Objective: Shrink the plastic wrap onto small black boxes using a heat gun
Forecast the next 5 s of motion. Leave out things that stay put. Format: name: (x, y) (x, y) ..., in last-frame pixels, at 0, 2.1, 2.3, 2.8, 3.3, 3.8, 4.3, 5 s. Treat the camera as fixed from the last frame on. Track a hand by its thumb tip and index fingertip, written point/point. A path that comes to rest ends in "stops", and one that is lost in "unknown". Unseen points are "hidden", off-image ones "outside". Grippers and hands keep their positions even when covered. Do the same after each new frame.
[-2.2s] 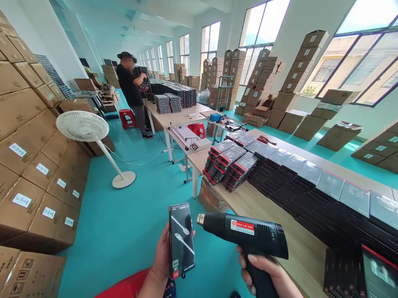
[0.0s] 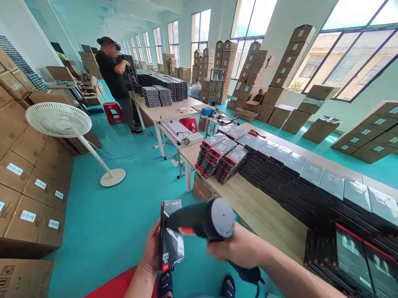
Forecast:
black heat gun: (204, 221) (198, 225) (215, 217) (225, 223) (228, 227) (217, 209) (204, 213) (238, 221)
small black cable box in plastic wrap: (172, 235) (146, 230) (155, 227) (155, 226) (158, 223) (167, 238) (164, 241) (166, 247)
left hand: (167, 220)/(177, 218) (144, 224)/(152, 218) (144, 224)/(150, 218) (151, 223)/(155, 212) (153, 221)/(154, 216) (163, 230)/(166, 227) (161, 231)/(163, 231) (164, 225)/(177, 217)
right hand: (218, 252)/(216, 248) (206, 253)/(206, 254) (211, 241)/(209, 237) (229, 247)/(220, 242) (232, 255)/(224, 250) (218, 234)/(211, 230) (214, 244)/(210, 237) (239, 237)/(230, 237)

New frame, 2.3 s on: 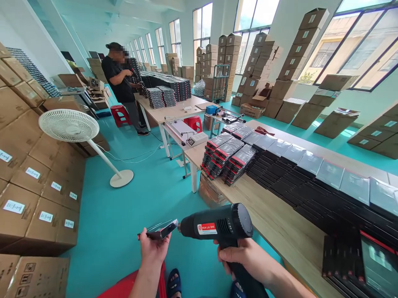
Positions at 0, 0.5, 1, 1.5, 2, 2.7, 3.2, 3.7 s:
black heat gun: (221, 225) (232, 232) (236, 236) (223, 217) (209, 221) (247, 229) (235, 218) (209, 237)
small black cable box in plastic wrap: (159, 230) (159, 229) (162, 227) (171, 243) (168, 246) (171, 254) (176, 250) (175, 247)
left hand: (148, 227)/(155, 220) (155, 227)/(159, 216) (157, 225)/(157, 220) (168, 235)/(170, 232) (165, 236)/(167, 235) (167, 231)/(181, 221) (175, 229)/(186, 226) (171, 228)/(178, 229)
right hand: (218, 252)/(215, 247) (237, 260)/(228, 252) (241, 270)/(231, 262) (225, 245)/(218, 239) (220, 257)/(217, 249) (248, 247)/(238, 246) (236, 243)/(228, 241) (221, 259)/(217, 253)

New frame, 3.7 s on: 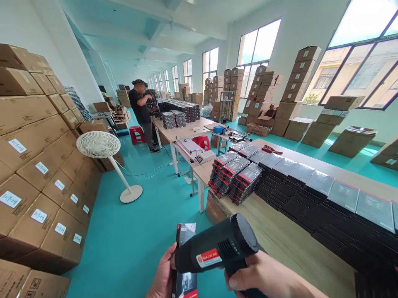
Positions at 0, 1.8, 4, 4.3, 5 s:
black heat gun: (219, 248) (219, 265) hidden (227, 238) (225, 232)
small black cable box in plastic wrap: (185, 263) (160, 244) (172, 255) (173, 246) (172, 243)
left hand: (181, 242)/(188, 244) (152, 239)/(160, 231) (172, 249)/(173, 240) (174, 254)/(177, 244) (163, 250)/(169, 239)
right hand: (230, 271)/(226, 266) outside unknown

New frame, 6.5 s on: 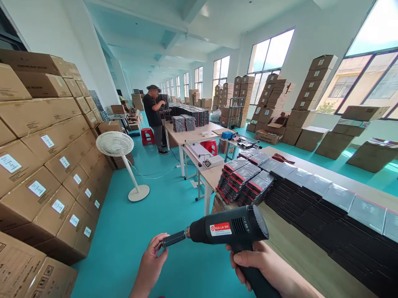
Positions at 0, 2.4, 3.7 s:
black heat gun: (231, 228) (204, 262) (203, 254)
small black cable box in plastic wrap: (172, 239) (163, 259) hidden
left hand: (167, 247)/(169, 238) (158, 238)/(169, 232) unknown
right hand: (236, 255)/(232, 250) (222, 297)/(218, 286) (215, 283)/(211, 277)

